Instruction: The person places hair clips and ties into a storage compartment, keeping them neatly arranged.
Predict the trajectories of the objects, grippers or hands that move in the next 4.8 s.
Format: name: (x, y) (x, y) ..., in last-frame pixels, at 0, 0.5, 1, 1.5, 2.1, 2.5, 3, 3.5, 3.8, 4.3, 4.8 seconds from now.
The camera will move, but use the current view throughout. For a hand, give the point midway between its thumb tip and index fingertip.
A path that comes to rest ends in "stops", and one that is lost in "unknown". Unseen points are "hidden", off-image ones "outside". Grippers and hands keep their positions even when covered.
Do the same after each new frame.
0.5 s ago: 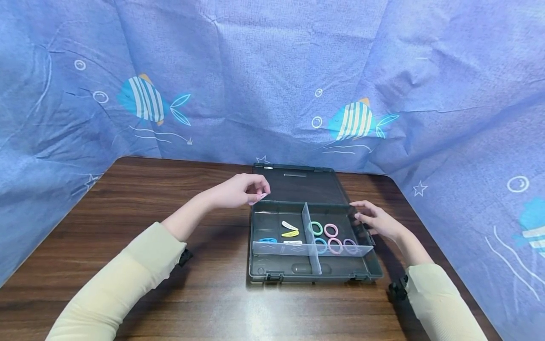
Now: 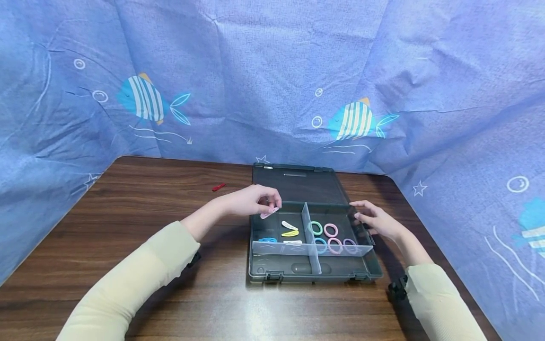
pink hair clip: (269, 213) (268, 224) (266, 231) stops
left hand: (276, 211) (273, 224) (270, 232) (269, 232) (272, 229) (267, 222) (249, 201) (233, 188) (227, 185) (222, 186) (220, 187)

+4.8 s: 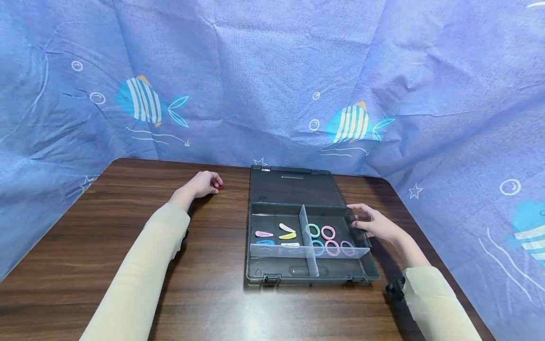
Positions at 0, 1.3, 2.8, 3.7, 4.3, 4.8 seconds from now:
red hair clip: (219, 189) (223, 190) (253, 182) (274, 207) (273, 220) (269, 225)
left hand: (217, 189) (223, 191) (253, 184) (275, 209) (275, 222) (273, 226)

